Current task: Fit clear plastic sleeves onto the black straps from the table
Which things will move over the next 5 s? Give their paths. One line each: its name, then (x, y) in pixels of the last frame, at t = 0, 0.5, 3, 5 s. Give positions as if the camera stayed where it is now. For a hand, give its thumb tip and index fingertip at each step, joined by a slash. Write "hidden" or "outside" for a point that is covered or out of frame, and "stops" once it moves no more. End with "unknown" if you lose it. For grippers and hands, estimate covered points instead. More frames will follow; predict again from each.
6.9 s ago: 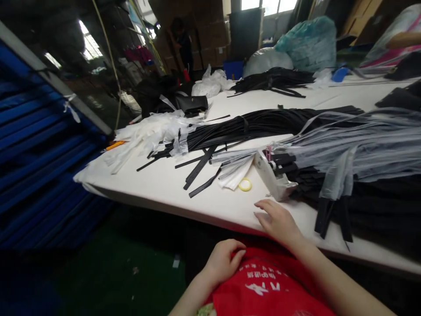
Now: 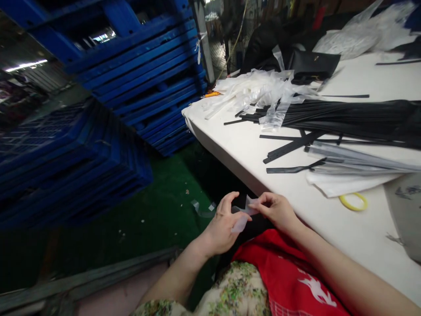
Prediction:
clear plastic sleeves: (241, 218) (262, 213) (229, 224) hidden
left hand: (244, 221)/(250, 220) (268, 223)/(277, 230) (236, 241)/(247, 242) unknown
right hand: (249, 204)/(255, 208) (261, 210)/(261, 207) (246, 189)/(251, 194) (292, 123)/(294, 116)

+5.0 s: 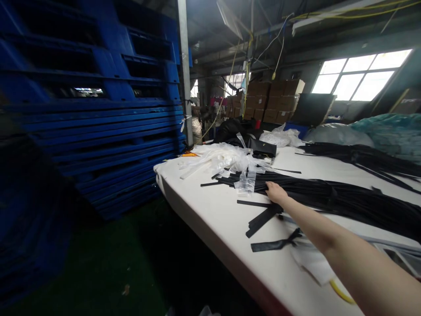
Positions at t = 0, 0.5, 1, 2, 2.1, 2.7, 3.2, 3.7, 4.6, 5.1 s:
clear plastic sleeves: hidden hidden (218, 312) outside outside outside outside outside outside outside
bunch of black straps: (289, 190) (291, 193) (274, 219) (280, 229) (282, 230) (276, 225) (293, 246) (298, 253) (281, 230) (282, 240)
right hand: (264, 191)/(264, 185) (271, 193)/(270, 194) (252, 233)/(251, 235) (253, 249)/(265, 265) (257, 250)/(268, 266) (264, 246)/(272, 264) (284, 266)/(287, 272) (291, 307)/outside (261, 253)/(272, 263) (262, 252)/(271, 268)

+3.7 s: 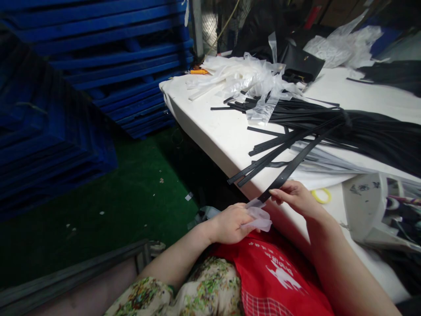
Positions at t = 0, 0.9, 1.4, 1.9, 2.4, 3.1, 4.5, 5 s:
clear plastic sleeves: (257, 218) (253, 211) (247, 206) (246, 207) (244, 207) (242, 209) (250, 210) (247, 212)
bunch of black straps: (293, 164) (284, 150) (281, 156) (289, 169) (292, 175) (283, 167) (286, 162) (295, 170)
left hand: (257, 227)/(261, 234) (256, 223)/(255, 238) (253, 215)/(254, 229) (254, 217)/(257, 232) (253, 216)/(255, 231) (253, 215)/(256, 230) (255, 216)/(261, 224) (257, 213)/(261, 226)
right hand: (270, 192)/(273, 199) (257, 166)/(264, 174) (258, 164)/(262, 175) (286, 171)/(281, 176) (291, 174)/(290, 182) (252, 198)/(262, 212) (251, 161)/(251, 164) (293, 172)/(289, 168)

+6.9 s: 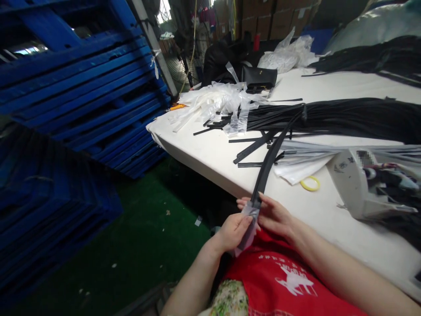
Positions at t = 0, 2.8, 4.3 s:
clear plastic sleeves: (247, 226) (233, 229) hidden
bunch of black straps: (266, 169) (249, 172) (259, 169)
left hand: (251, 215)/(258, 230) (237, 204)/(240, 221) unknown
right hand: (254, 198)/(248, 201) (235, 171)/(232, 181) (249, 163)/(242, 175)

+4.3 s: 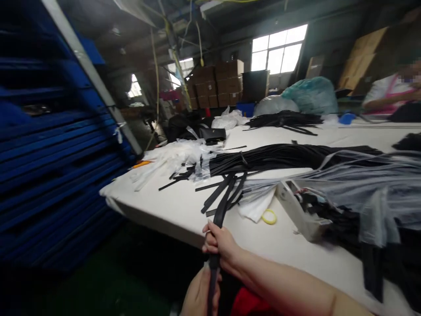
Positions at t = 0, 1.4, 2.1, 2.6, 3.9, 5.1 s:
clear plastic sleeves: hidden (167, 283) (129, 295) (109, 286) (115, 313) hidden
bunch of black straps: (218, 219) (182, 187) (133, 179) (106, 200) (131, 215) hidden
right hand: (207, 216)/(204, 230) (166, 108)/(175, 133) (68, 60)/(100, 98) (24, 58)/(48, 104) (100, 47)/(121, 58) unknown

